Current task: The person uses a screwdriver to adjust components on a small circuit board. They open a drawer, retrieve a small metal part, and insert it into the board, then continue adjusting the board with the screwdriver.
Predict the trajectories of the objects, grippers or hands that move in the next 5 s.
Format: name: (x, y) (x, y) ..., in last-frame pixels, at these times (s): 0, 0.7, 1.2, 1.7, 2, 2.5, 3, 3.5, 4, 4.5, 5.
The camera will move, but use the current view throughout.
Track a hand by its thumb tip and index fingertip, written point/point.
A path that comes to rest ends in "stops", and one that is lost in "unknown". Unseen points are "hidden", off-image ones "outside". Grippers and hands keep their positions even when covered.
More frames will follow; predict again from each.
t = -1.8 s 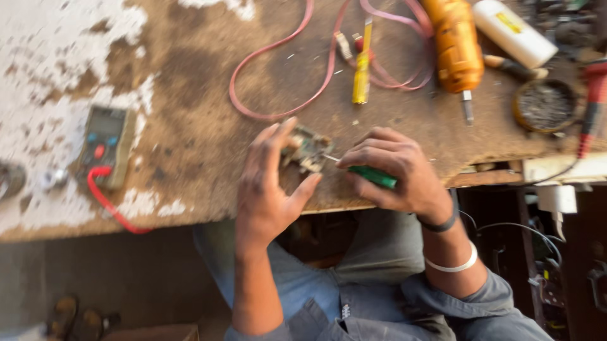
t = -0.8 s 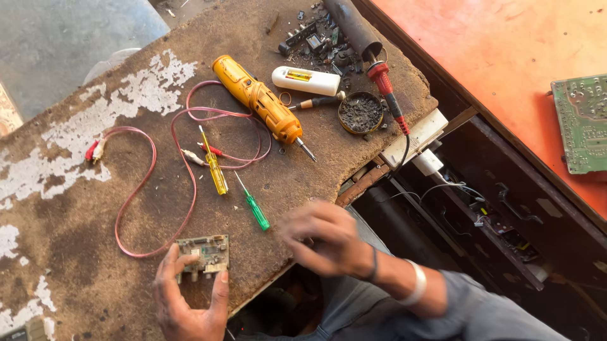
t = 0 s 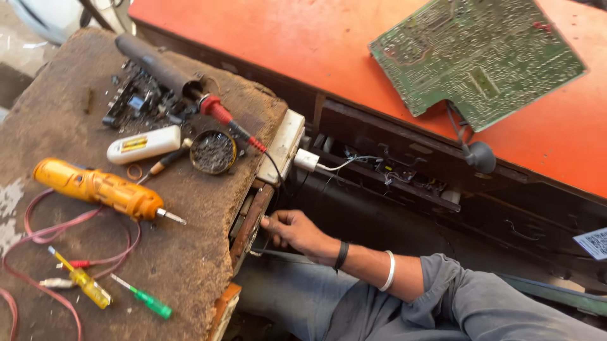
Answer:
wooden tool drawer: (251, 223) (285, 230) (277, 246) (277, 246) (277, 246) (277, 246) (289, 249) (312, 264) (291, 268) stops
left hand: (170, 307)/(103, 312) outside outside outside outside outside outside outside outside outside outside
right hand: (260, 222)/(270, 234) (338, 234)/(333, 244) (345, 227)/(358, 237) (296, 219)/(307, 227) (290, 216)/(301, 222) (321, 206)/(328, 217) (342, 252)/(333, 240) (398, 280)/(385, 275) (424, 285)/(436, 282) (303, 287)/(279, 269) (324, 311)/(298, 295)

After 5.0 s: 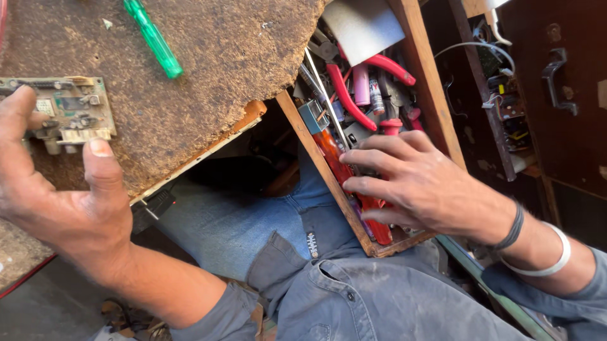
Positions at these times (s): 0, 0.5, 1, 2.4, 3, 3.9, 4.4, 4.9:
small circuit board: (60, 112) (65, 112) (65, 114) (51, 126) (56, 129) (52, 118) stops
small thin metal tool: hidden hidden hidden hidden hidden (334, 58) (355, 71) (376, 84)
small blue-gray block: (314, 117) (314, 117) (314, 117) (353, 107) hidden hidden hidden (340, 93)
left hand: (107, 162)/(45, 120) (103, 156)/(40, 120) (107, 160)/(50, 118) (103, 157)/(30, 117) (107, 154)/(32, 121) (111, 145)/(35, 111) (107, 145)/(35, 111) (106, 144)/(30, 108)
right hand: (366, 217)/(349, 183) (371, 183)/(362, 163) (346, 195)/(323, 157) (330, 163)/(317, 140) (309, 126)/(311, 103) (350, 120)/(347, 86) (344, 98)/(344, 92) (387, 81)/(376, 65)

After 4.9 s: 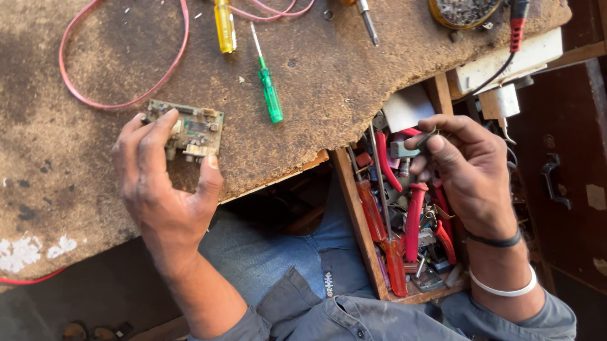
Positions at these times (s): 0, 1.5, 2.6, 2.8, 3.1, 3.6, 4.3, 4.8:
small circuit board: (186, 130) (195, 127) (188, 124) (195, 120) (201, 123) (203, 123) (210, 128) (263, 144)
wooden tool drawer: (406, 197) (406, 197) (406, 197) (406, 197) (406, 197) (411, 167) (418, 179) (396, 196)
left hand: (215, 156)/(172, 120) (222, 156)/(181, 112) (202, 160)/(163, 108) (207, 157)/(171, 111) (214, 157)/(178, 113) (214, 158)/(182, 116) (228, 166)/(178, 107) (278, 183)/(232, 117)
right hand: (435, 138)/(425, 125) (381, 179)/(366, 164) (389, 221)/(385, 218) (385, 210)/(382, 208) (372, 204)/(370, 201) (366, 198)/(378, 199) (358, 191)/(368, 175) (328, 107)/(315, 53)

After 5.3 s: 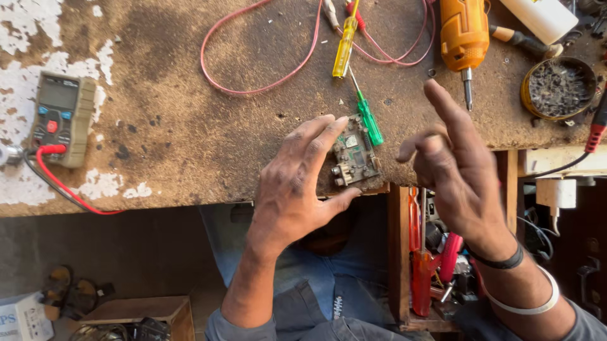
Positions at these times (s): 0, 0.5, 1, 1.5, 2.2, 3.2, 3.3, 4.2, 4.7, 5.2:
small circuit board: (353, 152) (353, 158) (355, 161) (346, 167) (341, 171) (320, 172) (321, 171) (316, 167) (324, 161) (327, 162)
small thin metal tool: hidden (393, 141) (410, 129) (419, 137) (361, 159) hidden hidden hidden hidden (358, 165)
left hand: (358, 196)/(341, 120) (356, 197)/(339, 124) (351, 199)/(343, 128) (357, 206)/(338, 128) (342, 207)/(323, 126) (313, 200)/(312, 129) (313, 200)/(311, 132) (301, 179)/(308, 136) (305, 175)/(309, 130) (346, 199)/(312, 127)
right hand: (430, 146)/(426, 100) (402, 149)/(401, 136) (418, 151)/(408, 122) (407, 148)/(406, 112) (372, 164)/(366, 157) (346, 173)/(342, 164) (348, 167)/(344, 160) (346, 174)/(340, 162) (344, 172)/(342, 167) (351, 169)/(353, 160)

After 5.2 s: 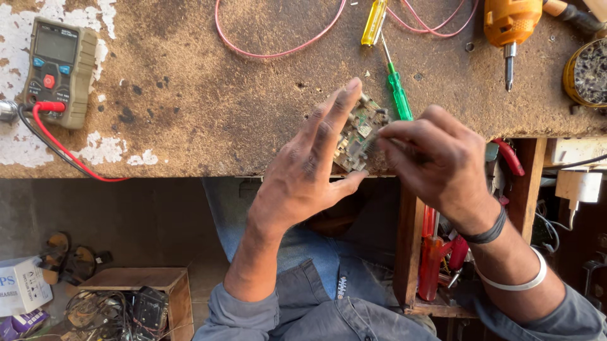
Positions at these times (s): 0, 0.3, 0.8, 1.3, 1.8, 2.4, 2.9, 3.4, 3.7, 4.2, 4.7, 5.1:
small thin metal tool: (389, 140) (392, 134) (387, 142) (383, 150) hidden hidden (389, 141) (387, 141) (384, 143) (380, 146) (376, 150) (387, 137)
left hand: (371, 177)/(351, 90) (368, 173)/(352, 89) (368, 178)/(357, 96) (367, 177)/(354, 92) (370, 177)/(353, 93) (370, 175)/(360, 92) (370, 174)/(358, 93) (366, 167)/(371, 110) (367, 168)/(370, 110) (368, 169)/(369, 110) (365, 167)/(368, 106) (367, 168)/(365, 106)

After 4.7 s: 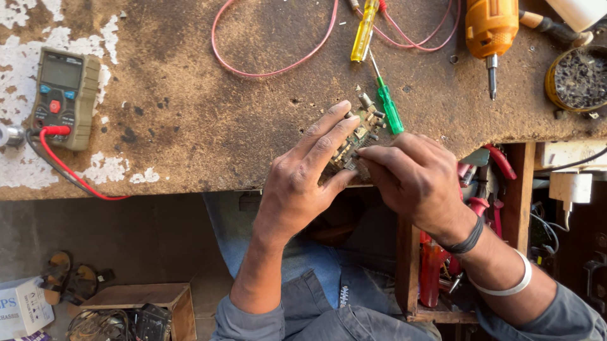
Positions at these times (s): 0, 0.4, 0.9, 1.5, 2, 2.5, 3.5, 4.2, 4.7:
small thin metal tool: (366, 159) (376, 147) hidden hidden hidden hidden hidden hidden hidden
right hand: (367, 156)/(369, 149) (367, 151)/(371, 144) (360, 161)/(367, 152) (367, 158)/(368, 148) (368, 158)/(369, 149) (363, 164)/(362, 154) (361, 169)/(357, 158) (360, 160)/(360, 149) (360, 155)/(364, 145)

